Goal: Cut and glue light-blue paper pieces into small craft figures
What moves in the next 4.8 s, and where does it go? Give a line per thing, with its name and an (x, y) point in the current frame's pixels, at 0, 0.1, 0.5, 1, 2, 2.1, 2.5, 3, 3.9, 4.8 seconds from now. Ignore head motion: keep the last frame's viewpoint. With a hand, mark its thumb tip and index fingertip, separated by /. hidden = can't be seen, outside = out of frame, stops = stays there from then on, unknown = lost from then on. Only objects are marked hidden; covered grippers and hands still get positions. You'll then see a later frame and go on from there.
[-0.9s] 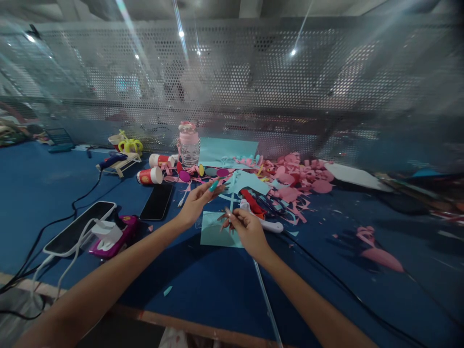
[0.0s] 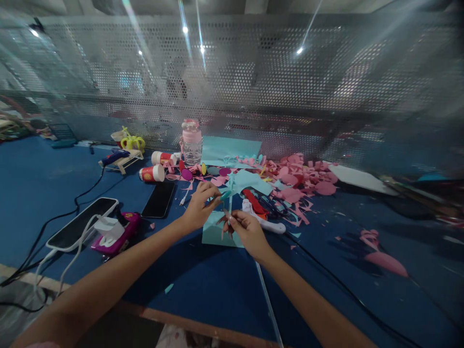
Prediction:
light-blue paper strip figure: (231, 196) (230, 196) (226, 198) (226, 198) (224, 199) (224, 199) (226, 198) (219, 202) (225, 198) (222, 199)
left hand: (223, 196)/(221, 203) (221, 194)/(218, 205) (220, 192)/(211, 202) (219, 192)/(208, 201) (218, 194)/(207, 206) (218, 195)/(209, 207) (214, 194)/(215, 206) (217, 191)/(212, 185) (229, 204)/(230, 193) (219, 190)/(222, 183)
right hand: (227, 215)/(223, 221) (226, 216)/(223, 222) (224, 219)/(221, 226) (224, 219)/(220, 225) (222, 220)/(221, 229) (222, 221)/(220, 228) (225, 216)/(222, 225) (219, 223)/(218, 232) (222, 219)/(228, 221) (220, 220)/(224, 224)

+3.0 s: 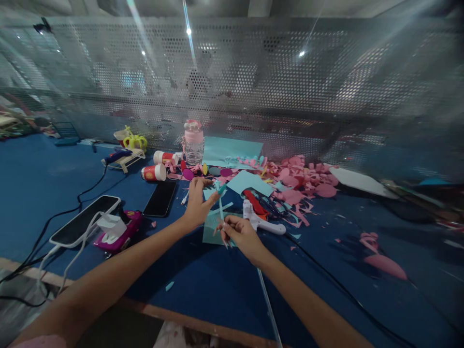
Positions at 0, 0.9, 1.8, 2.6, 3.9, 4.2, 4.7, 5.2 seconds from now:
light-blue paper strip figure: (220, 202) (227, 198) (224, 199) (221, 200) (236, 196) (235, 194) (233, 196) (223, 192)
left hand: (218, 191)/(214, 185) (230, 204)/(231, 193) (221, 190)/(224, 183) (220, 193)/(218, 178) (217, 192)/(216, 193) (218, 192)/(211, 204) (225, 197)/(227, 200) (231, 205)/(229, 209)
right hand: (220, 222)/(219, 231) (223, 218)/(229, 221) (221, 219)/(225, 224) (224, 222)/(227, 227) (230, 212)/(233, 219) (231, 213)/(235, 218) (239, 210)/(241, 216) (224, 216)/(226, 215)

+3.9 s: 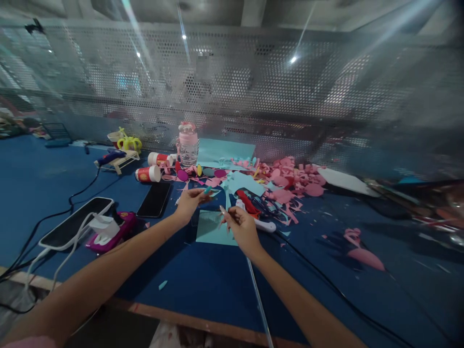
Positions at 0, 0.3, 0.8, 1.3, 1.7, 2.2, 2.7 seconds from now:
light-blue paper strip figure: (228, 195) (227, 194) (225, 195) (216, 192) (207, 187) (212, 189) (217, 191)
white hot glue gun: (254, 221) (254, 221) (254, 221) (254, 221) (245, 218) (266, 199) (244, 208)
left hand: (210, 192)/(209, 193) (211, 192)/(205, 204) (217, 196)/(220, 199) (223, 204)/(221, 208) (214, 197)/(211, 197) (218, 201)/(216, 202) (220, 205)/(220, 206)
right hand: (223, 211)/(225, 217) (223, 211)/(227, 217) (231, 209)/(233, 214) (217, 215)/(219, 214) (256, 232)/(248, 216) (260, 207)/(260, 206) (238, 213)/(238, 217)

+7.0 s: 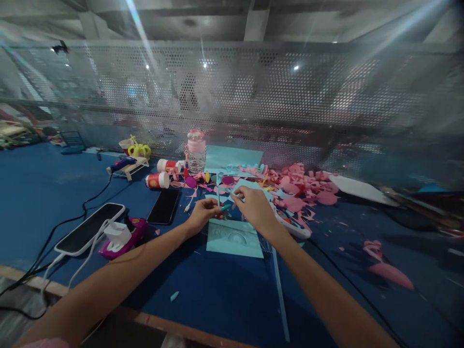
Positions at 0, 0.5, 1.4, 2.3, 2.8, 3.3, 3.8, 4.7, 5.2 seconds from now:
light-blue paper strip figure: (218, 193) (220, 193) (221, 193) (222, 195) (224, 195) (229, 199) (232, 203) (224, 205) (224, 204)
left hand: (225, 208)/(221, 206) (226, 210)/(219, 207) (227, 210)/(219, 209) (226, 210)/(225, 213) (228, 213)/(228, 214) (232, 216)/(230, 217) (232, 220)/(228, 216) (221, 206)/(218, 207) (222, 205)/(218, 213)
right hand: (234, 195)/(233, 195) (231, 198)/(225, 198) (229, 198)/(221, 197) (226, 196)/(233, 187) (220, 202)/(227, 192) (237, 205)/(234, 206) (229, 215)/(232, 213) (222, 219)/(222, 218) (220, 220)/(223, 219)

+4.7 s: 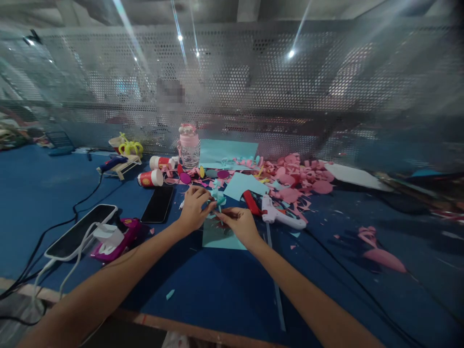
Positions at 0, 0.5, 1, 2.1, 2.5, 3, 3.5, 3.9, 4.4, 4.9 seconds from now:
light-blue paper strip figure: (218, 200) (218, 199) (217, 200) (232, 190) (227, 192) (223, 190) (221, 192) (217, 192) (215, 188) (212, 190)
left hand: (216, 201)/(213, 202) (216, 200)/(213, 208) (217, 201)/(214, 208) (207, 192)/(204, 190) (214, 199)/(215, 188) (220, 201)/(221, 193) (222, 206)/(219, 197) (220, 202)/(215, 192) (211, 199)/(194, 175) (212, 196)/(195, 175)
right hand: (217, 215)/(217, 213) (215, 216)/(218, 215) (212, 217)/(214, 217) (228, 203)/(227, 199) (223, 205)/(231, 202) (222, 206)/(233, 193) (220, 208)/(230, 196) (219, 208)/(228, 199) (249, 205)/(259, 187) (287, 228)/(277, 215)

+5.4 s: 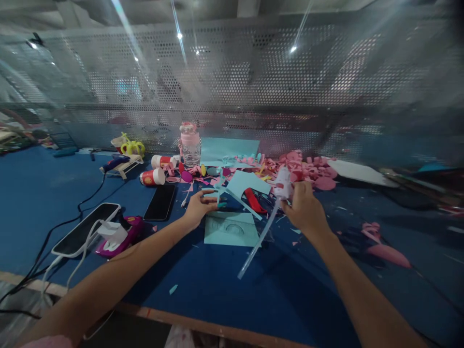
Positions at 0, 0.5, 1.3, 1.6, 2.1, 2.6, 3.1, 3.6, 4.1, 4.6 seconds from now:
white hot glue gun: (283, 188) (248, 209) (247, 207) (249, 208) (246, 208) (247, 211) (246, 208) (262, 199) (274, 195) (282, 205)
left hand: (222, 204)/(214, 192) (224, 207)/(218, 196) (224, 207)/(218, 197) (224, 207)/(219, 198) (225, 209)/(221, 199) (225, 209)/(221, 199) (225, 210)/(222, 200) (225, 208)/(220, 197) (225, 208)/(220, 196) (223, 206)/(217, 194)
right hand: (281, 197)/(288, 187) (245, 214)/(250, 220) (244, 214)/(251, 219) (246, 214)/(251, 219) (245, 215)/(253, 218) (246, 216)/(254, 220) (246, 214)/(253, 218) (262, 208)/(263, 202) (275, 199)/(272, 187) (236, 200)/(235, 195)

